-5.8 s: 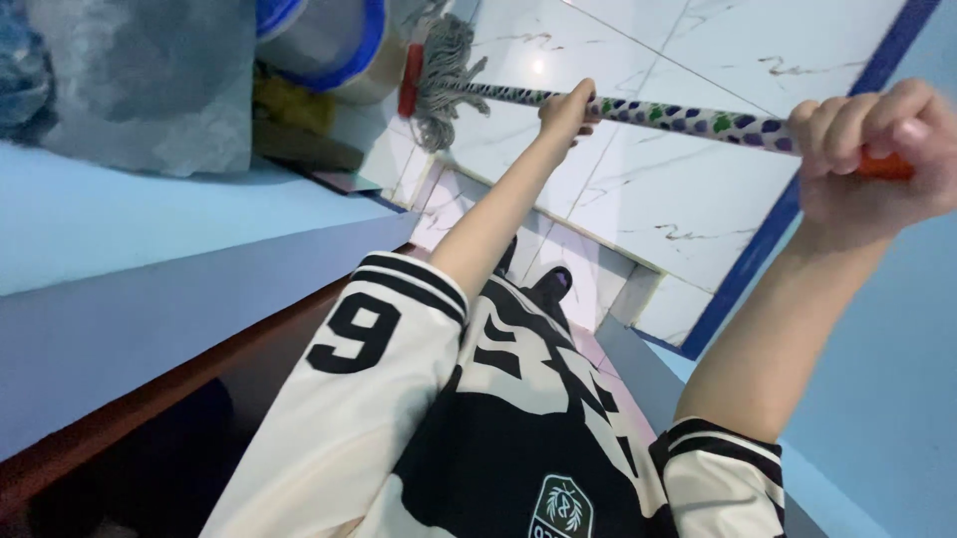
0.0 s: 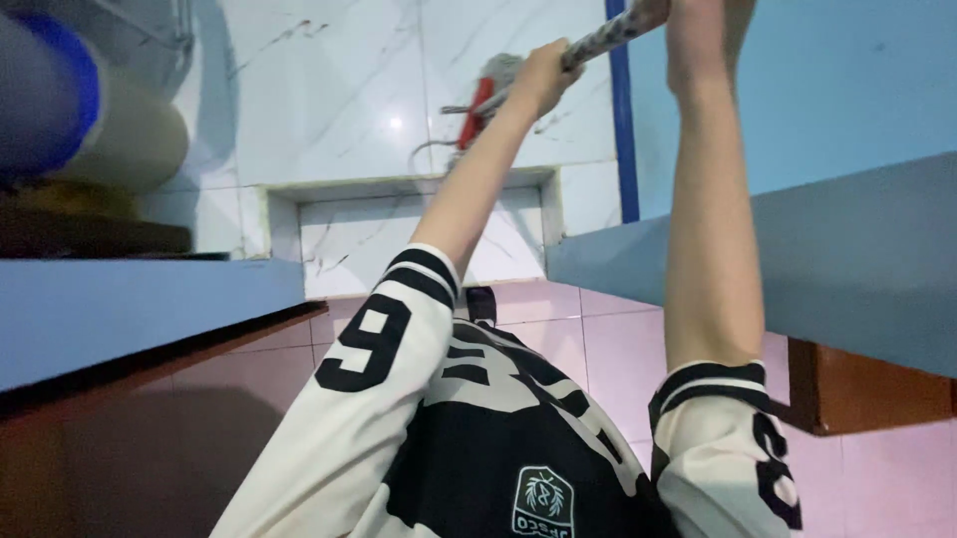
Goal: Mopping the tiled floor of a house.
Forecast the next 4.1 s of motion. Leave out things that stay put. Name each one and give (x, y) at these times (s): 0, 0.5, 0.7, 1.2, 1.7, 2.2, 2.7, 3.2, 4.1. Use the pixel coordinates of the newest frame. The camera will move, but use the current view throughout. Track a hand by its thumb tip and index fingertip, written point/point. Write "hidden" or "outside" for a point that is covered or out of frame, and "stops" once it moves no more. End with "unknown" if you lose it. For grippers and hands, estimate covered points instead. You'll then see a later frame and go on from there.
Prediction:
string mop with patterned handle: (580, 52) (673, 118) (663, 155) (572, 227) (506, 240) (575, 236) (458, 234) (409, 257) (595, 277)
left hand: (582, 65)/(566, 59) (683, 127)/(675, 115) (665, 168)/(660, 155) (574, 233)/(570, 217) (509, 239)/(503, 230) (568, 242)/(562, 228) (466, 232)/(457, 224) (403, 254)/(389, 241) (589, 275)/(576, 264)

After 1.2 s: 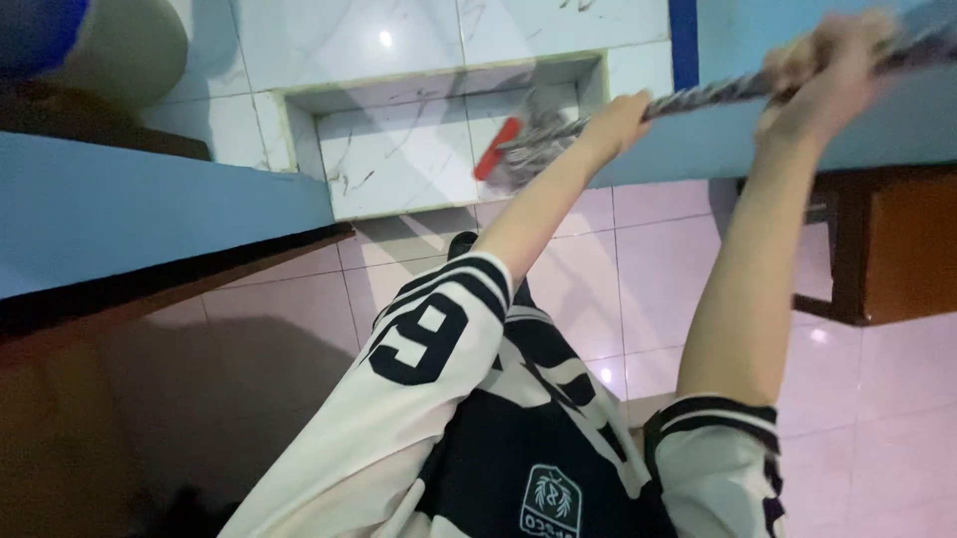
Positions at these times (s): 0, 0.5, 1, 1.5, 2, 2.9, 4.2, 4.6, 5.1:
string mop with patterned handle: (665, 105) (590, 124) (654, 122) (532, 122) (482, 151) (680, 165) (552, 258) (628, 316) (728, 472)
left hand: (651, 119)/(647, 102) (581, 131)/(574, 120) (644, 131)/(637, 115) (526, 128)/(516, 119) (456, 159)/(441, 144) (667, 166)/(653, 155) (521, 221)/(524, 219) (612, 271)/(608, 282) (694, 404)/(687, 408)
right hand: (851, 17)/(834, 55) (917, 107)/(849, 134) (942, 141)/(879, 152) (827, 77)/(774, 106) (630, 111)/(639, 133) outside/(928, 182) (705, 312)/(707, 327) (800, 455)/(789, 466) outside

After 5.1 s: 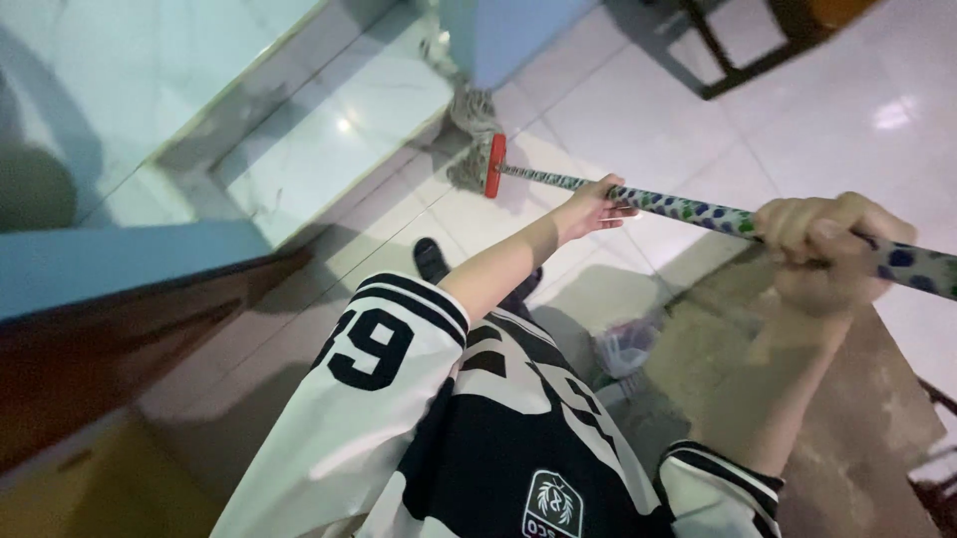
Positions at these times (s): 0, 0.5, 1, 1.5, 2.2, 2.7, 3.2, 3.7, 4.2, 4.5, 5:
string mop with patterned handle: (643, 200) (828, 288) outside outside outside outside outside outside outside outside outside
left hand: (623, 180)/(627, 191) (771, 240)/(760, 249) (929, 206)/(915, 213) outside outside outside outside outside outside outside outside
right hand: (825, 219)/(814, 259) outside outside outside outside outside outside outside outside outside outside

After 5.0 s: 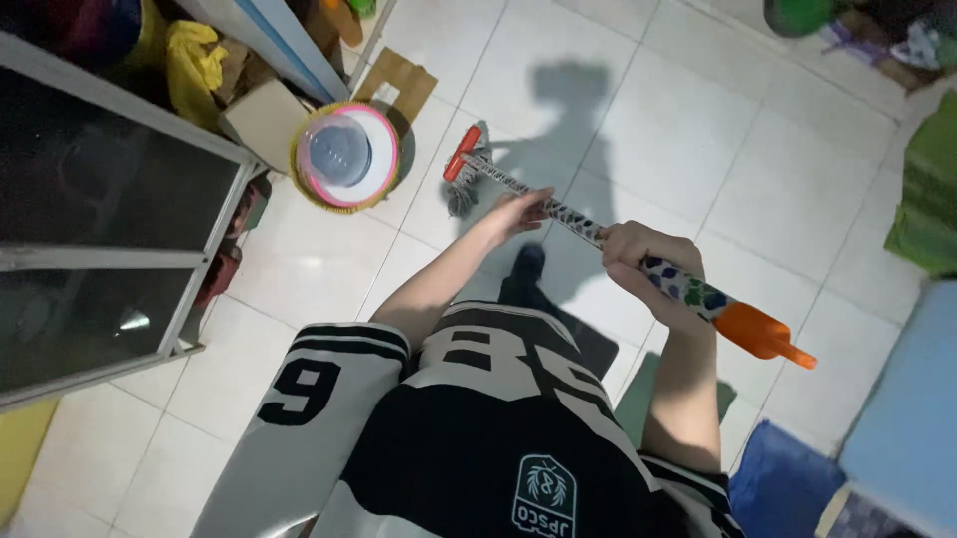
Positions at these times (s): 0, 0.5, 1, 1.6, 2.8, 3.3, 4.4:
string mop with patterned handle: (571, 221) outside outside outside outside outside outside
left hand: (547, 192)/(552, 198) (560, 11)/(565, 26) outside outside outside outside outside
right hand: (610, 264)/(631, 280) outside outside outside outside outside outside

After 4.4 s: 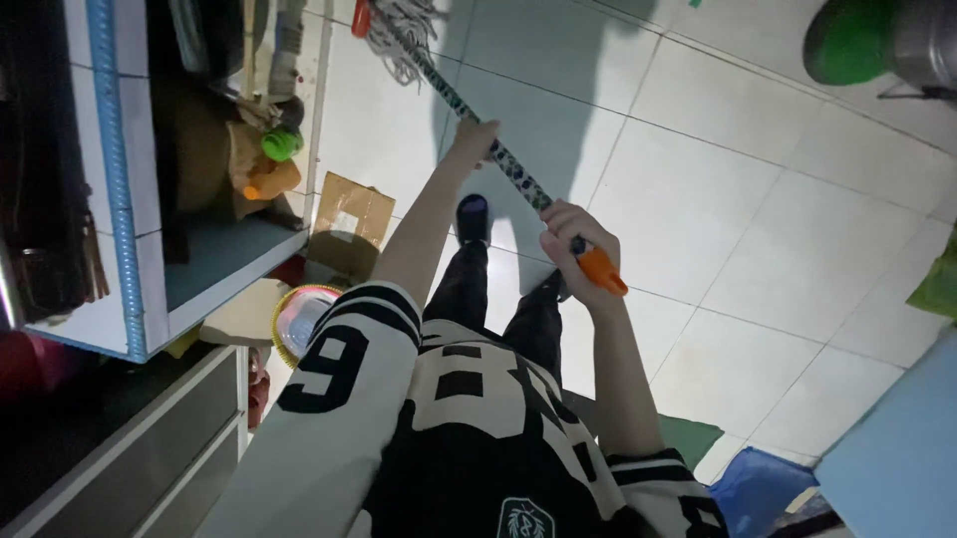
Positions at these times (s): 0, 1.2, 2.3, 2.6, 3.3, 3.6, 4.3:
string mop with patterned handle: (502, 158) (874, 326) (558, 121) (488, 103) (481, 210) (494, 262) (772, 331)
left hand: (499, 124)/(490, 124) (839, 278)/(820, 290) (555, 75)/(551, 106) (488, 63)/(490, 92) (474, 174)/(477, 186) (480, 218)/(479, 223) (751, 277)/(745, 293)
right hand: (544, 236)/(558, 247) outside (625, 187)/(627, 212) (539, 159)/(550, 180) (542, 263)/(552, 272) (547, 324)/(564, 334) (925, 466)/(925, 476)

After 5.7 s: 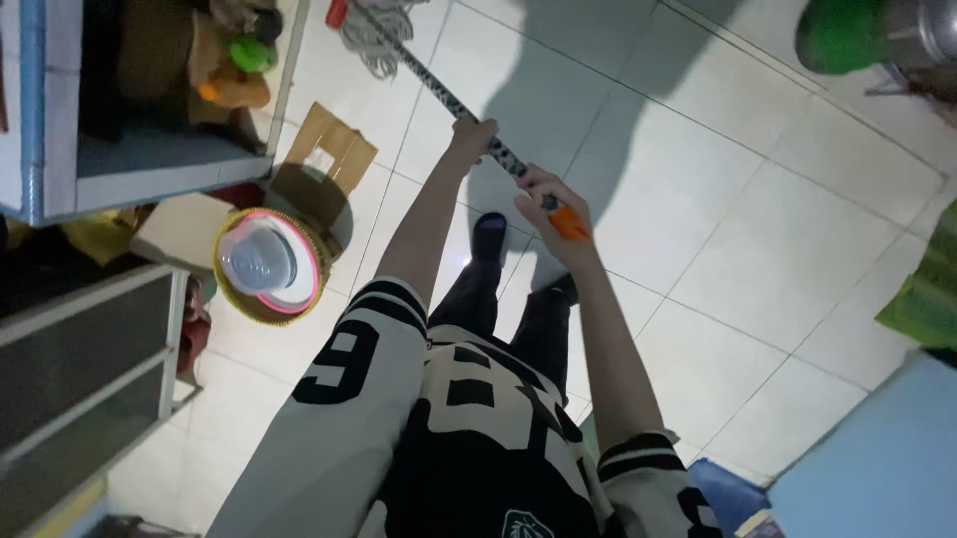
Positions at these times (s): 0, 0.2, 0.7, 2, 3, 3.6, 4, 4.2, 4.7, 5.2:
string mop with patterned handle: (499, 152) (561, 180) (785, 303) (908, 393) (558, 183) (606, 258) (729, 344) (796, 395) (925, 519) (912, 499)
left hand: (497, 124)/(486, 132) (544, 147)/(539, 159) (748, 250)/(733, 261) (865, 335)/(842, 341) (549, 142)/(543, 153) (580, 214)/(576, 222) (697, 281)/(682, 294) (762, 322)/(748, 334) (893, 447)/(874, 454) (889, 440)/(872, 446)
right hand: (519, 199)/(532, 205) (617, 259)/(633, 266) (900, 433)/(911, 445) outside (595, 226)/(606, 243) (657, 343)/(684, 359) (811, 468)/(839, 494) outside outside outside

